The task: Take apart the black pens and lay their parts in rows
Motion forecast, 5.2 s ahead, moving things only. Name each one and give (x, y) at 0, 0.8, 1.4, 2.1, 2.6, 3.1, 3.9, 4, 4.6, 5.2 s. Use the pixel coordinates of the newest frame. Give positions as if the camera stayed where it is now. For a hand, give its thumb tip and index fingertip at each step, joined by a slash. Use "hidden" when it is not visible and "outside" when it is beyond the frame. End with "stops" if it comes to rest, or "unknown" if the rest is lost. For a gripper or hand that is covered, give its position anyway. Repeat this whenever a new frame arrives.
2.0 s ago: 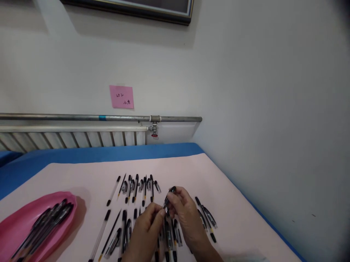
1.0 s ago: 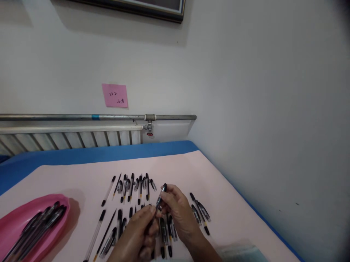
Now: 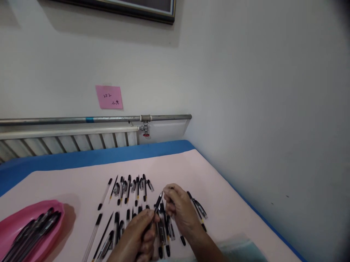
black pen (clear barrel): (153, 215) (153, 217) (154, 217) (154, 217) (155, 216) (153, 215) (157, 224) (157, 227) (145, 217) (142, 204)
clear and black pen cap: hidden (169, 196) (169, 196) (170, 195) (171, 193) (168, 196) (182, 187) (187, 185) hidden hidden
thin black ink refill: hidden hidden hidden hidden hidden hidden (167, 196) (169, 196) (157, 182) (166, 171)
left hand: (153, 206)/(157, 219) (158, 210)/(157, 227) (158, 209)/(158, 224) stops
right hand: (165, 189)/(166, 193) (157, 193)/(160, 199) (158, 195)/(158, 199) (159, 194)/(158, 198) (161, 192)/(158, 195) (158, 196)/(158, 200) (173, 181)/(174, 183) (178, 178)/(178, 179) (164, 178)/(164, 178) (167, 163)/(166, 167)

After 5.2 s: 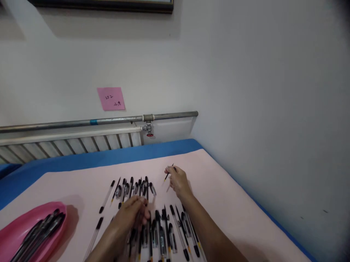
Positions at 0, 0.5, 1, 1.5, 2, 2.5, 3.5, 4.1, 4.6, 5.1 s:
black pen (clear barrel): (140, 211) (154, 185) (161, 191) (155, 191) stops
clear and black pen cap: hidden (179, 164) (176, 166) (168, 174) (163, 180) (164, 182) (160, 185) (158, 188) stops
thin black ink refill: (168, 174) (169, 170) (168, 172) (164, 180) (155, 187) stops
left hand: (147, 194)/(148, 204) (160, 181)/(156, 179) (153, 180)/(148, 180) (154, 185)/(152, 184) (135, 192)/(134, 199) (117, 203)/(119, 204) (113, 203)/(115, 206) (113, 203)/(115, 205) (43, 218)/(53, 219) (35, 234)/(35, 241)
right hand: (169, 166)/(168, 170) (175, 161)/(171, 164) (172, 165)/(169, 168) (165, 173)/(163, 177) (161, 181)/(160, 183) (161, 183)/(160, 185) (163, 188)/(159, 187) (162, 184)/(156, 185) (142, 205)/(137, 200) (161, 205)/(154, 206)

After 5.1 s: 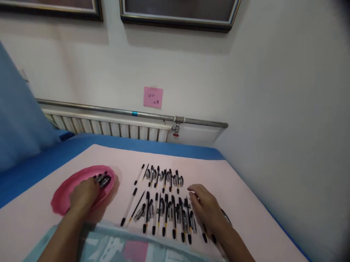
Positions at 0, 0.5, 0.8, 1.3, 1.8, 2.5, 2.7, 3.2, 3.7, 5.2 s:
black pen (clear barrel): hidden (136, 169) (197, 193) (199, 199) (211, 224) (193, 201) (193, 201) (199, 202) (196, 202) (197, 204)
clear and black pen cap: hidden (141, 162) (203, 185) (206, 190) (232, 183) (211, 194) (210, 194) hidden hidden (223, 191)
left hand: (98, 183)/(96, 187) (138, 174)/(138, 176) (205, 191)/(199, 196) (207, 198)/(202, 203) (216, 214)/(214, 224) (200, 199)/(196, 201) (199, 201)/(196, 205) (203, 199)/(201, 213) (201, 200)/(200, 212) (203, 201)/(202, 210)
right hand: (193, 192)/(186, 191) (197, 186)/(191, 184) (210, 181)/(204, 181) (204, 185)/(207, 190) (224, 177)/(226, 185) (199, 190)/(202, 196) (200, 188)/(203, 195) (207, 186)/(202, 187) (203, 186)/(205, 193) (211, 183)/(208, 185)

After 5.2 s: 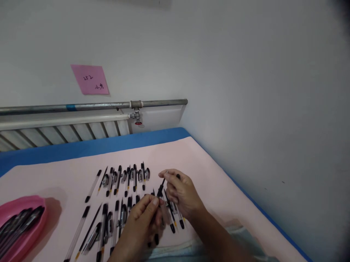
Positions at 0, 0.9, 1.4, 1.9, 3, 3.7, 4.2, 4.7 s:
black pen (clear barrel): (156, 200) (147, 195) (149, 198) (143, 193) (152, 174) stops
clear and black pen cap: (178, 177) (177, 178) (175, 178) (165, 187) (162, 165) stops
thin black ink refill: (164, 181) (161, 188) (159, 192) (152, 184) (158, 168) (153, 173) stops
left hand: (159, 196)/(161, 205) (158, 196)/(153, 202) (160, 202)/(151, 212) (155, 195)/(148, 202) (156, 164)/(151, 165) (113, 196)/(114, 195) (110, 197)/(113, 198) (110, 198)/(112, 198)
right hand: (165, 172)/(164, 175) (165, 171)/(166, 175) (165, 172)/(168, 175) (151, 190)/(154, 189) (159, 166)/(159, 166) (158, 169)/(157, 169) (160, 166)/(158, 163) (163, 168)/(159, 166)

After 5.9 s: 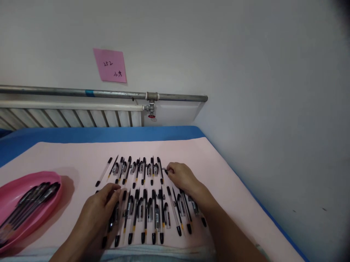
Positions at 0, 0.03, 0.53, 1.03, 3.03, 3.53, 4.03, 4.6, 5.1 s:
black pen (clear barrel): hidden hidden hidden hidden (134, 194) (175, 202) (167, 199) stops
clear and black pen cap: hidden hidden hidden hidden (143, 182) (180, 191) (195, 178) hidden hidden
left hand: (119, 189)/(121, 189) (119, 189)/(121, 189) (121, 189)/(122, 191) (121, 190)/(123, 193) (140, 193)/(138, 201) (180, 201)/(180, 194) (171, 201)/(173, 208) (171, 200)/(169, 201) unknown
right hand: (171, 172)/(166, 171) (171, 172)/(166, 171) (170, 170)/(166, 168) (168, 166)/(164, 167) (173, 189)/(165, 193) (183, 179)/(175, 187) (195, 171)/(192, 168) (170, 185)/(173, 193) (170, 185)/(171, 190)

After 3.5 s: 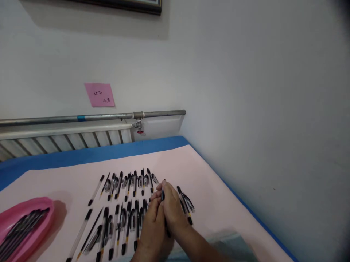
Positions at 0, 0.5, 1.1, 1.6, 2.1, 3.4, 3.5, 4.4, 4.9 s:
black pen (clear barrel): (161, 203) (154, 201) (152, 201) (152, 199) (156, 202) (152, 200) (153, 202) (152, 201) (155, 206)
clear and black pen cap: (163, 192) (175, 179) hidden hidden (171, 188) (170, 189) (170, 190) (181, 181) (180, 184)
left hand: (165, 201)/(166, 197) (156, 202)/(160, 209) (155, 200)/(157, 204) unknown
right hand: (165, 181)/(159, 189) (174, 173)/(172, 171) (154, 188)/(157, 194) (153, 187)/(155, 192) (158, 184)/(160, 191) (157, 183)/(156, 186) (156, 185)/(159, 189) (168, 176)/(169, 179) (167, 179)/(170, 180)

